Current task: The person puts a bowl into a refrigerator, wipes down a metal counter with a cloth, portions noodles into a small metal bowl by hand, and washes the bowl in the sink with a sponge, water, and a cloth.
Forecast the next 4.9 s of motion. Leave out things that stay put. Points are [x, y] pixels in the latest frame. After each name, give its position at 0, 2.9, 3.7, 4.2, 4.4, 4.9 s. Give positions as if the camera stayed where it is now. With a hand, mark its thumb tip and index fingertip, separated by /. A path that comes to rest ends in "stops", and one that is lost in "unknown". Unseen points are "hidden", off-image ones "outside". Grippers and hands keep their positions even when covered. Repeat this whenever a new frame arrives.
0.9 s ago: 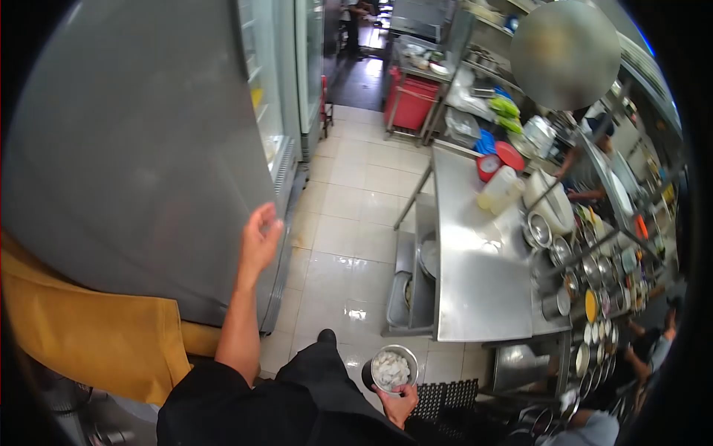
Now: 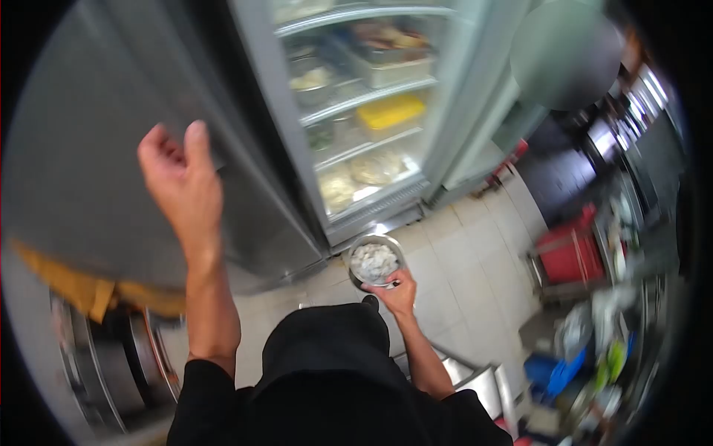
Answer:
steel refrigerator door: [239, 139] [152, 309] hidden hidden hidden hidden
left hand: [195, 121]/[173, 122] [169, 356]/[155, 355] [233, 350]/[230, 351] [193, 375]/[193, 377] [202, 380]/[206, 385] [166, 374]/[169, 378]
right hand: [366, 281]/[388, 280] [320, 293]/[309, 290] [302, 269]/[312, 264] [221, 309]/[224, 307] [217, 315]/[218, 312] [133, 287]/[135, 285]

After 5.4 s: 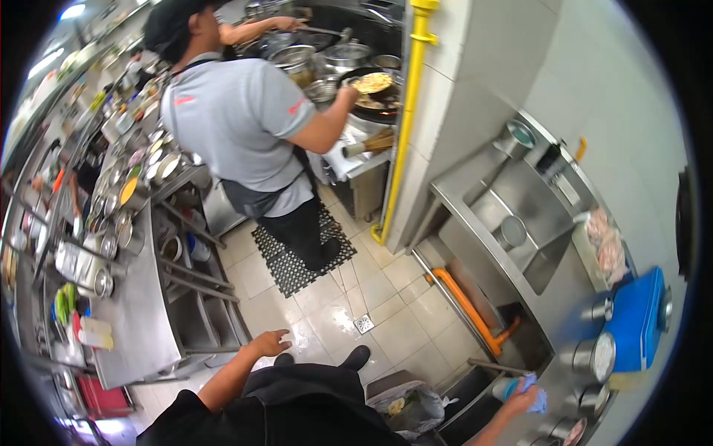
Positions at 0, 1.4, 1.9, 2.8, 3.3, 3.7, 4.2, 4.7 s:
blue cloth: [534, 395] [132, 324] [113, 329] [108, 343] [148, 351] [158, 342] [122, 348] [124, 285]
large squeeze bottle with yellow liquid: [95, 339] [95, 339] [95, 339] [73, 350] [91, 336] stops
left hand: [292, 344]/[287, 330] [78, 331]/[69, 327] [85, 318]/[82, 310] [69, 340]/[63, 346] [86, 330]/[78, 334] [108, 370]/[103, 376] [171, 433]/[173, 439] [181, 429]/[185, 429]
right hand: [520, 381]/[527, 384] [122, 312]/[123, 299] [108, 337]/[106, 331] [103, 349]/[102, 344] [157, 360]/[154, 359] [150, 315]/[159, 316] [128, 366]/[124, 349] [128, 288]/[129, 277]

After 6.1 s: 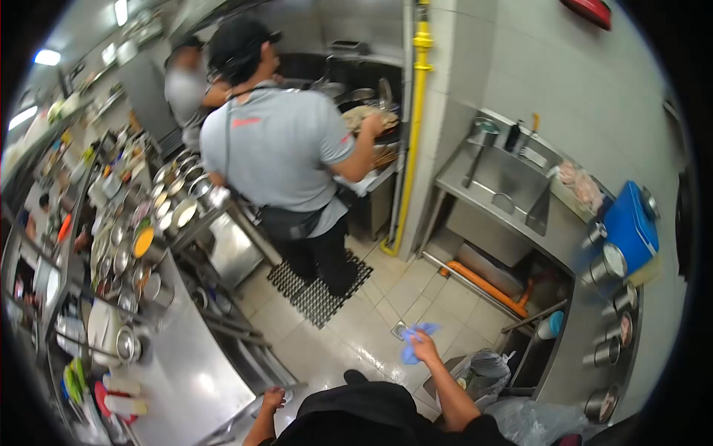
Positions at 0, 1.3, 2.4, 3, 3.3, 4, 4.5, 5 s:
blue cloth: [417, 342] [600, 340] stops
small steel bowl: [605, 352] [605, 352] [605, 352] [623, 320] [613, 305] [602, 302] [599, 339] [606, 304]
left hand: [285, 388]/[281, 385] [419, 250]/[417, 246] [542, 242]/[538, 246] [558, 221]/[554, 221] [581, 249]/[580, 250] [564, 256]/[562, 255] [561, 252]/[558, 250] [566, 245]/[565, 244]
right hand: [409, 335]/[412, 328] [603, 332]/[608, 333] [622, 277]/[620, 288] [625, 320]/[617, 321] [613, 314]/[611, 298] [606, 316]/[601, 300] [603, 347]/[596, 329] [609, 300]/[609, 306]

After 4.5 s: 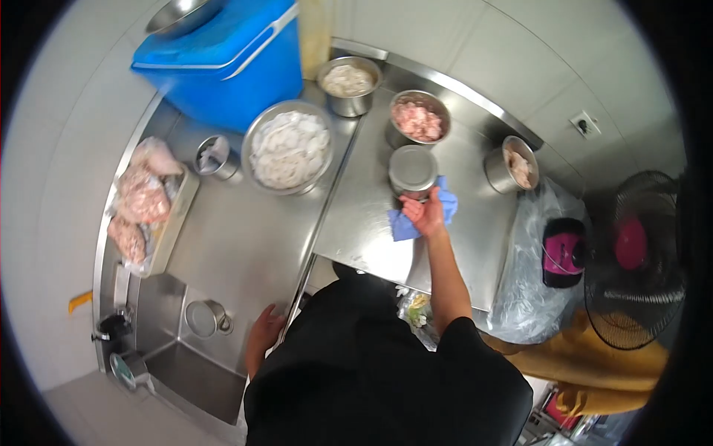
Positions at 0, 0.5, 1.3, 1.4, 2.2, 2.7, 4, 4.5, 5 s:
small steel bowl: [413, 173] [365, 172] [353, 182] stops
perforated steel colander: [289, 147] [289, 147] [289, 147] [289, 147] [289, 147] [289, 147] [303, 122] [318, 129] [341, 139]
bunch of white noodles: [290, 149] [290, 149] [283, 147] [279, 140] [335, 100] [357, 186] [353, 191] stops
left hand: [283, 316]/[273, 303] [272, 311]/[264, 297] [284, 143]/[276, 118] [281, 135]/[278, 111] [339, 121]/[330, 82] [358, 182]/[363, 159] [281, 163]/[270, 132] [302, 166]/[282, 135] [325, 178]/[300, 141]
right hand: [439, 184]/[403, 193] [375, 192]/[382, 184] [285, 145]/[280, 120] [281, 137]/[275, 113] [343, 117]/[338, 88] [374, 175]/[368, 161] [326, 144]/[359, 98] [337, 168]/[348, 144] [332, 170]/[348, 140]

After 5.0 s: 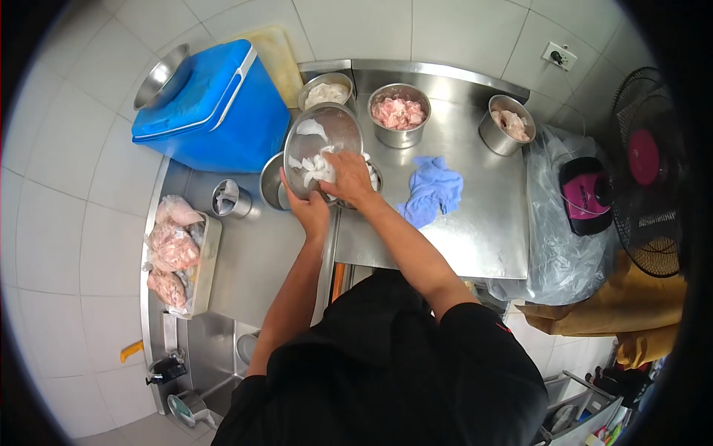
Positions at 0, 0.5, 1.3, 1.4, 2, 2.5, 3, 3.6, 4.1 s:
blue cloth: [432, 191] [432, 191] [432, 191] [432, 191] [432, 191] [432, 191] [432, 191] [411, 178] [456, 214]
small steel bowl: [358, 184] [358, 184] [358, 184] [358, 184] [356, 187] [351, 189] [354, 188] [384, 180] [402, 231]
perforated steel colander: [323, 151] [321, 145] [286, 149] [279, 154] [279, 177] stops
bunch of white noodles: [351, 194] [351, 194] [346, 190] [348, 189] [356, 185] [348, 187] [354, 189] [377, 184] [390, 222]
left hand: [315, 189]/[285, 163] [308, 184]/[281, 155] [283, 184]/[259, 168] [284, 188]/[261, 175] [333, 220]/[318, 213] [340, 199]/[336, 200] [344, 203]/[341, 197] [372, 205]/[374, 192] [379, 243]/[377, 225]
right hand: [325, 181]/[329, 150] [331, 150]/[337, 129] [349, 179]/[348, 175] [343, 181]/[341, 177] [380, 157]/[377, 156] [361, 170]/[363, 158] [400, 180]/[400, 165] [420, 152]/[403, 148] [472, 213]/[474, 207]

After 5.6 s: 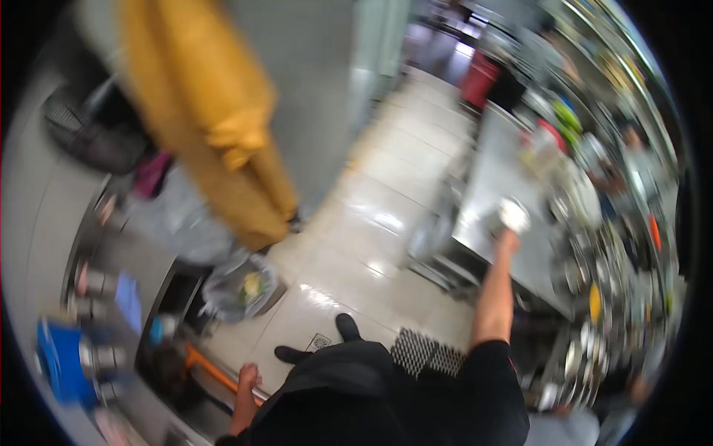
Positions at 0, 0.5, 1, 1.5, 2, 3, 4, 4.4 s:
blue cloth: [128, 301] [128, 301] [128, 301] [128, 301] [128, 301] [128, 301] [128, 300] [109, 273]
small steel bowl: [511, 217] [493, 245] hidden hidden hidden hidden hidden hidden
left hand: [256, 361]/[257, 361] [257, 400]/[260, 399] [287, 431]/[289, 430] [239, 445]/[248, 443] outside outside [173, 438]/[175, 436] outside
right hand: [506, 222]/[502, 226] [280, 338]/[278, 337] [224, 347]/[227, 343] [126, 375]/[119, 371] [142, 419]/[131, 412] [103, 321]/[104, 320] [120, 313]/[122, 300] [103, 288]/[98, 276]

